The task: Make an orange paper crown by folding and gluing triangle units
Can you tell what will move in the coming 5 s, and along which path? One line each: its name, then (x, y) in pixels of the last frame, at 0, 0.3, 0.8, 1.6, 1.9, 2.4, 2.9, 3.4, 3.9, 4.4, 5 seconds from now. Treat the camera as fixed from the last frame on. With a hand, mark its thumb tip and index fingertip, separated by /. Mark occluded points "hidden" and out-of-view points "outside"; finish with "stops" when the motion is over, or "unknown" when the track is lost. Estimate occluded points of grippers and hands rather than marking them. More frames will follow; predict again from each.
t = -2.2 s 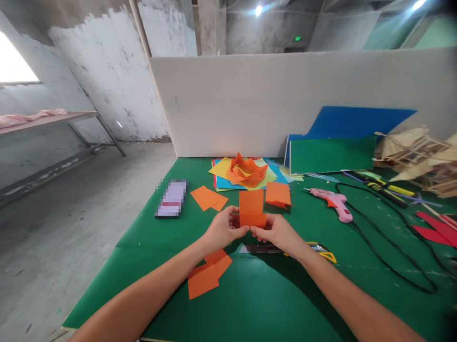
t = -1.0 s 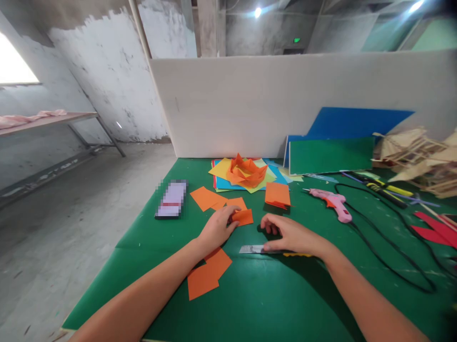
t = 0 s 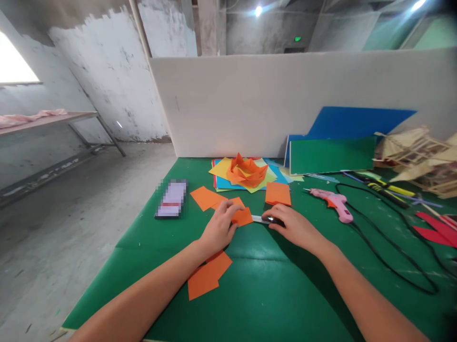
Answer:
yellow utility knife: (278, 222) (277, 225) (277, 226) (275, 230) (273, 232) (278, 236) (290, 237) stops
orange paper piece: (241, 212) (242, 212) (242, 213) (242, 214) (241, 214) (241, 214) (241, 213) (240, 214) (237, 213) (215, 204) (209, 201)
orange paper square: hidden hidden hidden hidden hidden hidden hidden (244, 227) (235, 241) (232, 248) (232, 248)
left hand: (234, 224)/(244, 212) (232, 224)/(249, 223) (232, 221)/(248, 222) (232, 220)/(247, 222) (231, 220)/(246, 223) (244, 229)/(245, 221) (246, 236)/(248, 218) (247, 233)/(249, 216) (246, 234)/(244, 214) (232, 217)/(219, 198) (230, 212)/(225, 198)
right hand: (271, 224)/(263, 220) (269, 225)/(260, 221) (268, 226)/(258, 222) (266, 230)/(255, 225) (262, 231)/(252, 225) (274, 241)/(263, 237) (262, 226)/(255, 220) (255, 232)/(249, 225) (250, 248)/(236, 242) (288, 206)/(277, 200) (304, 205)/(295, 201)

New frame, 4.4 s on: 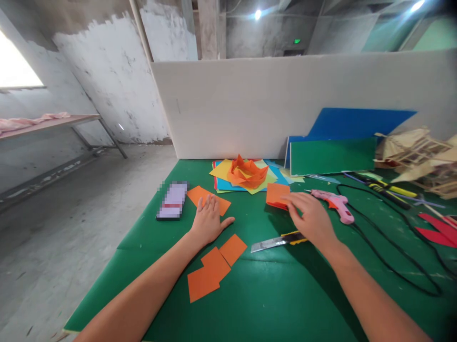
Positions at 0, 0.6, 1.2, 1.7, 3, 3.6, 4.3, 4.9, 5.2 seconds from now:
orange paper piece: (216, 205) (210, 203) (205, 201) stops
orange paper square: (233, 249) (233, 249) (232, 264) stops
orange paper piece: (277, 194) (277, 194) (279, 196) (293, 191) (250, 206) (253, 209) (252, 209) (255, 211) (256, 211)
left hand: (233, 219)/(220, 199) (231, 214)/(226, 199) (254, 257)/(259, 251) (249, 234)/(251, 221) (247, 223)/(237, 210) (249, 225)/(239, 209) (252, 228)/(242, 214) (247, 226)/(240, 214) (247, 227)/(242, 215)
right hand: (289, 207)/(278, 201) (304, 206)/(296, 203) (298, 208)/(292, 206) (304, 197)/(301, 195) (251, 223)/(263, 215) (250, 223)/(249, 221) (250, 223)/(250, 223) (248, 228)/(248, 220) (249, 229)/(252, 213)

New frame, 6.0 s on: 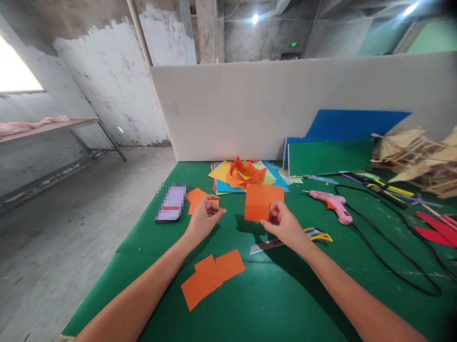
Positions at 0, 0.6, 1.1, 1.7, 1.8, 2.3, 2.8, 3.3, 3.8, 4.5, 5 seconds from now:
yellow utility knife: (293, 239) (293, 239) (282, 241) (279, 226) (279, 223) (275, 230) (273, 231) (272, 235) (272, 238) (270, 245) (269, 246)
orange paper piece: (258, 203) (246, 210) (230, 209) (233, 213) (239, 220) stops
left hand: (227, 211)/(220, 202) (243, 228)/(237, 213) (228, 225)/(222, 199) (228, 226)/(229, 224) (229, 227)/(229, 228) (234, 230)/(232, 231) (234, 229)/(245, 225) stops
right hand: (261, 220)/(271, 213) (253, 228)/(261, 220) (273, 244)/(272, 237) (272, 228)/(267, 225) (271, 225)/(265, 221) (263, 237)/(257, 228) (270, 232)/(259, 229) (267, 236)/(254, 232) (264, 238)/(252, 235) (261, 246)/(251, 242) (260, 247)/(251, 245)

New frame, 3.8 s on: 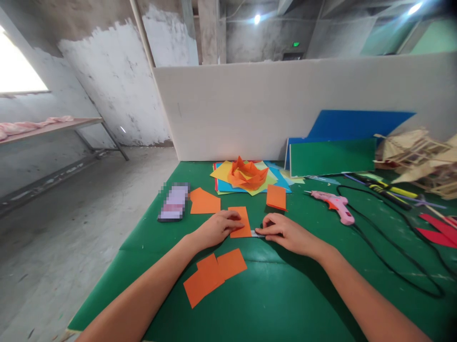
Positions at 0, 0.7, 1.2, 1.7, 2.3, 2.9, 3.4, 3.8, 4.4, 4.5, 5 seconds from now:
yellow utility knife: (274, 236) (271, 242) (270, 243) (278, 226) (287, 226) stops
orange paper piece: (240, 222) (240, 222) (239, 222) (237, 217) (238, 216) (237, 217) (240, 222) (239, 218) (224, 210) (218, 202) (213, 202)
orange paper square: hidden hidden hidden (241, 232) (243, 237) (243, 237) (243, 241) (247, 236) (231, 261) stops
left hand: (236, 226)/(247, 227) (235, 227)/(246, 228) (235, 227)/(245, 228) (235, 226)/(245, 223) (242, 232)/(248, 222) (238, 228)/(239, 207) (230, 218)/(237, 202) (231, 217)/(232, 203) (215, 206)/(212, 192) (211, 201)/(204, 189) (207, 200)/(212, 197)
right hand: (266, 237)/(254, 233) (263, 245)/(253, 241) (262, 246)/(253, 244) (273, 229)/(264, 225) (258, 245)/(246, 235) (248, 247)/(238, 230) (248, 247)/(243, 245) (245, 252)/(246, 233) (247, 253)/(237, 243) (248, 251)/(237, 247) (289, 206)/(283, 203)

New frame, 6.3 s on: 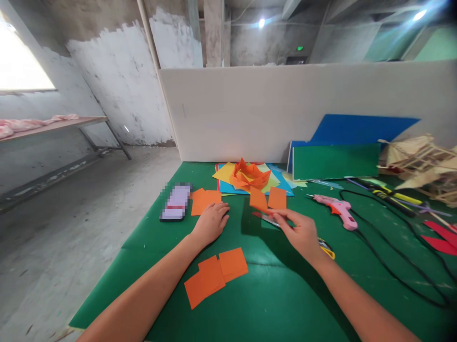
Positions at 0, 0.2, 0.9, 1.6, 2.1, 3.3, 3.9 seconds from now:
orange paper piece: (259, 201) (241, 214) (240, 218) (243, 217) (245, 219) (241, 221) (241, 222)
left hand: (229, 216)/(234, 209) (230, 220)/(234, 201) (249, 235)/(248, 219) (247, 229)/(245, 211) (245, 224)/(239, 215) (238, 223)/(236, 211) (236, 225)/(239, 212)
right hand: (276, 216)/(271, 213) (259, 229)/(253, 228) (258, 225)/(255, 219) (252, 228)/(257, 236) (252, 226)/(254, 232) (253, 227)/(253, 226) (257, 238)/(246, 238)

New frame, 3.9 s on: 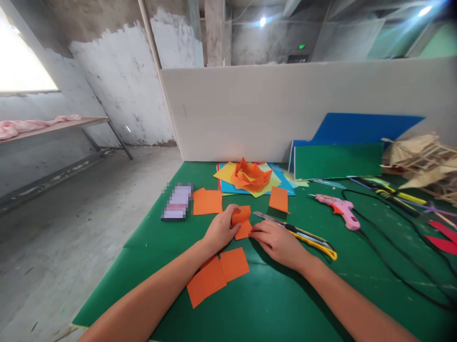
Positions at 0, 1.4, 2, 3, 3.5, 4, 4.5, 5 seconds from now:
yellow utility knife: (296, 232) (296, 232) (290, 226) (283, 225) (280, 230) (281, 232) (281, 234) (280, 239)
left hand: (237, 225)/(240, 212) (238, 225)/(242, 214) (245, 227)/(242, 226) (243, 232)/(242, 217) (238, 221)/(242, 228) (242, 223)/(241, 228) stops
right hand: (258, 238)/(247, 237) (263, 233)/(253, 241) (289, 222)/(288, 221) (277, 227)/(267, 218) (273, 231)/(262, 225) (270, 233)/(257, 227) (270, 235)/(257, 229) (274, 240)/(261, 234)

